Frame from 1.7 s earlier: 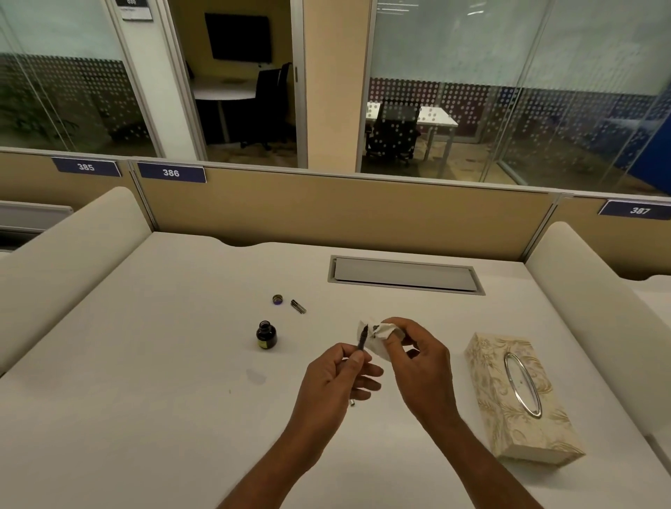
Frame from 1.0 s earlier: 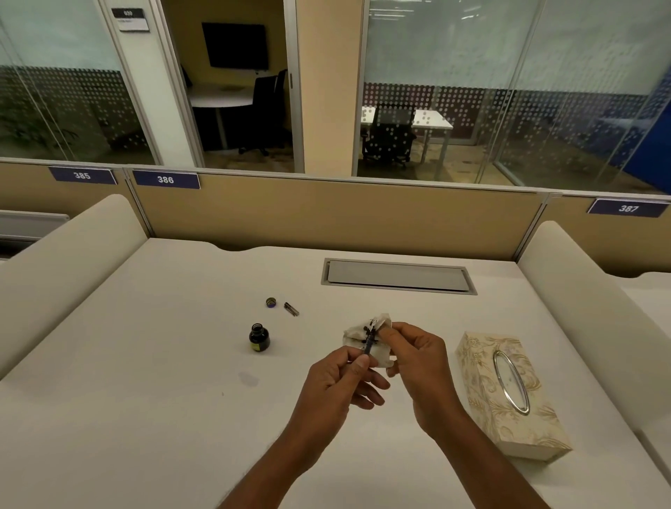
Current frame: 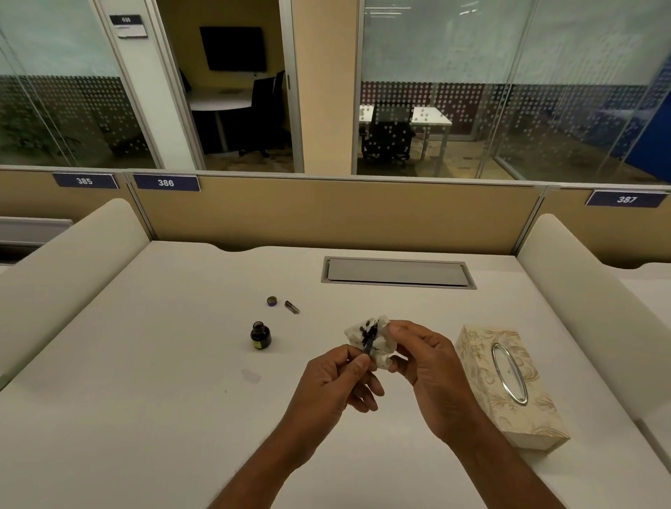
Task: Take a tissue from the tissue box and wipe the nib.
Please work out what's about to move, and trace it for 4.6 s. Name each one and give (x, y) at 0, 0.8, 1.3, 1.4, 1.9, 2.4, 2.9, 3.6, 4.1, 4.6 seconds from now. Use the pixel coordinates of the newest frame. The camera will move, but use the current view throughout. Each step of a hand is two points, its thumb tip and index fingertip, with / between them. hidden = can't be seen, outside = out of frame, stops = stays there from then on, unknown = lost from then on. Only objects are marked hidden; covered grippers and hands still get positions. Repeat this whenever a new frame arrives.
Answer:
white tissue: (371, 340) (371, 354) (371, 351) (371, 352) (369, 355) (366, 356) (374, 345) (369, 349) (350, 349) (331, 357)
black pen nib section with red-tipped converter: (366, 355) (366, 387) (364, 387) (362, 387) (357, 390) (352, 392) (343, 395) (341, 362) (333, 369) (314, 354)
left hand: (362, 356)/(377, 371) (374, 370)/(380, 392) (374, 371)/(380, 384) (373, 372)/(379, 385) (367, 374)/(373, 389) (363, 377)/(366, 394) (354, 385)/(355, 401) (346, 345)/(361, 349) (329, 354)/(350, 353) (306, 344)/(327, 336)
right hand: (394, 326)/(375, 329) (382, 341)/(371, 340) (384, 337)/(374, 337) (384, 338)/(373, 339) (380, 342)/(372, 345) (377, 344)/(368, 347) (388, 329)/(380, 330) (389, 333)/(376, 328) (366, 349)/(363, 351) (339, 356)/(338, 350)

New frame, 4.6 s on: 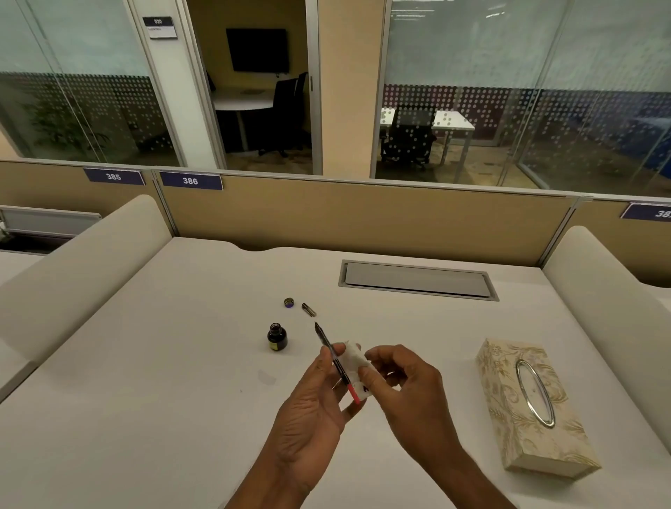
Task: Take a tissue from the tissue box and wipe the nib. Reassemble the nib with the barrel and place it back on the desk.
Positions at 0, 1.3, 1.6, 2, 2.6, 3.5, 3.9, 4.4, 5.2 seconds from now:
white tissue: (355, 367) (292, 400) (301, 407) (286, 408) (277, 403) (281, 395) (287, 388) (292, 388) (292, 384)
black pen nib section with red-tipped converter: (338, 363) (295, 378) (304, 377) (291, 364) (289, 359) (294, 349) (297, 341) (301, 336) (297, 325)
silver pen barrel: (352, 382) (352, 382) (352, 382) (352, 382) (353, 387) (342, 379) (342, 363) (344, 359) (337, 343)
left hand: (329, 352)/(352, 346) (296, 364)/(309, 366) (304, 365)/(318, 366) (288, 354)/(300, 355) (288, 355)/(297, 352) (291, 348)/(299, 345) (294, 340)/(301, 333) (300, 337)/(308, 330) (300, 328)/(308, 321)
right hand: (363, 367)/(363, 361) (291, 413)/(288, 410) (311, 404)/(303, 413) (321, 377)/(313, 395) (353, 394)/(354, 398) (344, 386)/(341, 377) (347, 373)/(344, 363) (347, 364)/(344, 356) (342, 348)/(340, 338)

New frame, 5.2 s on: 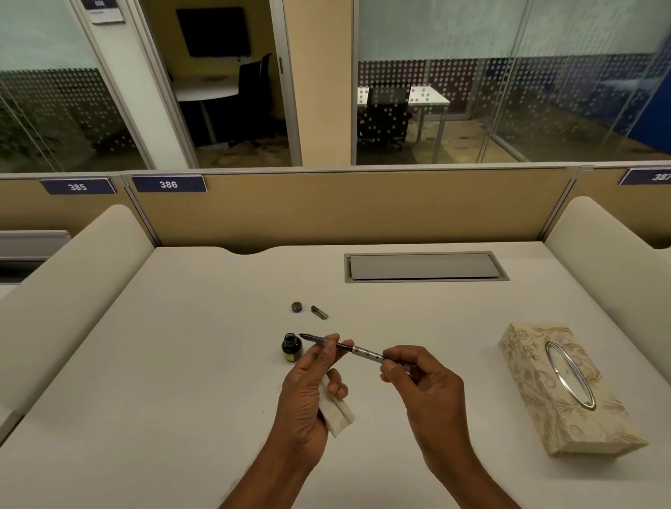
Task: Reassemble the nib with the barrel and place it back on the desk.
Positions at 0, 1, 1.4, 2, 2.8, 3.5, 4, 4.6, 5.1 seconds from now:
white tissue: (335, 411) (339, 423) (342, 429) stops
black pen nib section with red-tipped converter: (329, 343) (336, 343) (337, 345) (336, 347) (331, 353) (331, 355) (330, 355) stops
silver pen barrel: (382, 360) (377, 363) (377, 368) (378, 368) (374, 373) (371, 378) (369, 379) (363, 387) (362, 386)
left hand: (335, 347)/(339, 336) (342, 348)/(354, 336) (346, 352)/(359, 340) (346, 356)/(357, 341) (337, 356)/(346, 342) (338, 360)/(349, 349) (335, 359)/(347, 347) (334, 362)/(347, 350) (334, 365)/(344, 353)
right hand: (388, 365)/(385, 355) (381, 371)/(381, 360) (382, 371)/(378, 364) (380, 366)/(379, 361) (376, 375)/(375, 370) (374, 377)/(372, 370) (364, 383)/(365, 371) (364, 380)/(360, 376) (364, 382)/(361, 377)

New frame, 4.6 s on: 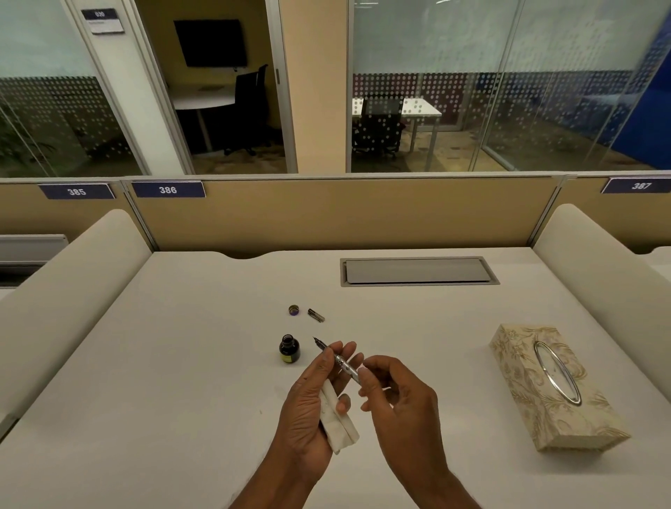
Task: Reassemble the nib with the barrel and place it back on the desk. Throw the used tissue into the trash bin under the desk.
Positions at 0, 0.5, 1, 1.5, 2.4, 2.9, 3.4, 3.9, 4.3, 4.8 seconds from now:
white tissue: (338, 422) (337, 424) (337, 426) (340, 428) (337, 431) (328, 421) (314, 433) (311, 426) (312, 422) (321, 421)
black pen nib section with red-tipped converter: (329, 352) (327, 354) (328, 360) (330, 362) (329, 364) (337, 359) (348, 373) stops
silver pen barrel: (361, 380) (360, 379) (358, 386) (361, 387) (360, 389) (353, 387) (357, 395) stops
left hand: (332, 356)/(345, 345) (333, 359)/(342, 348) (335, 366)/(345, 356) (339, 369)/(346, 358) (335, 372)/(343, 361) (329, 371)/(332, 363) (311, 385)/(317, 379) (309, 379)/(314, 371) (307, 375)/(313, 368) (315, 371)/(319, 364)
right hand: (362, 372)/(358, 368) (361, 375)/(359, 370) (358, 386)/(353, 390) (362, 387)/(358, 387) (359, 390)/(359, 388) (350, 385)/(351, 386) (356, 396)/(355, 398) (355, 396)/(355, 397) (352, 392)/(358, 385) (347, 384)/(349, 391)

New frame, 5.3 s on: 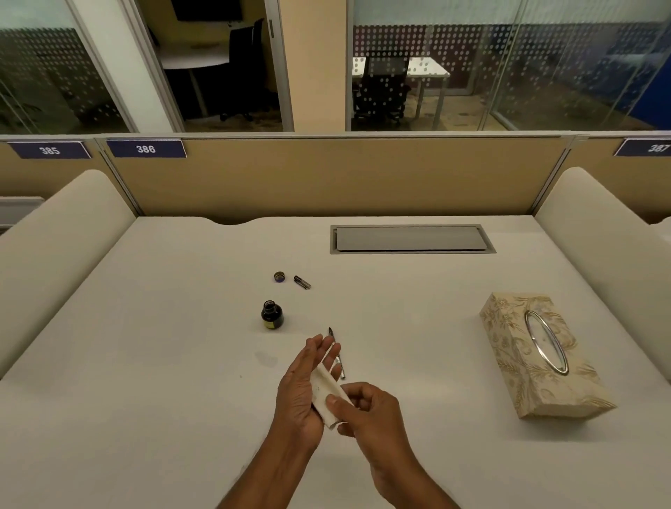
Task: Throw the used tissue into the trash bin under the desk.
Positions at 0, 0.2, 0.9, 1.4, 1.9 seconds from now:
white tissue: (329, 396) (352, 408) outside outside outside
left hand: (316, 345)/(325, 340) (339, 369)/(344, 359) outside outside outside
right hand: (329, 399)/(332, 395) (357, 411)/(357, 405) outside outside outside

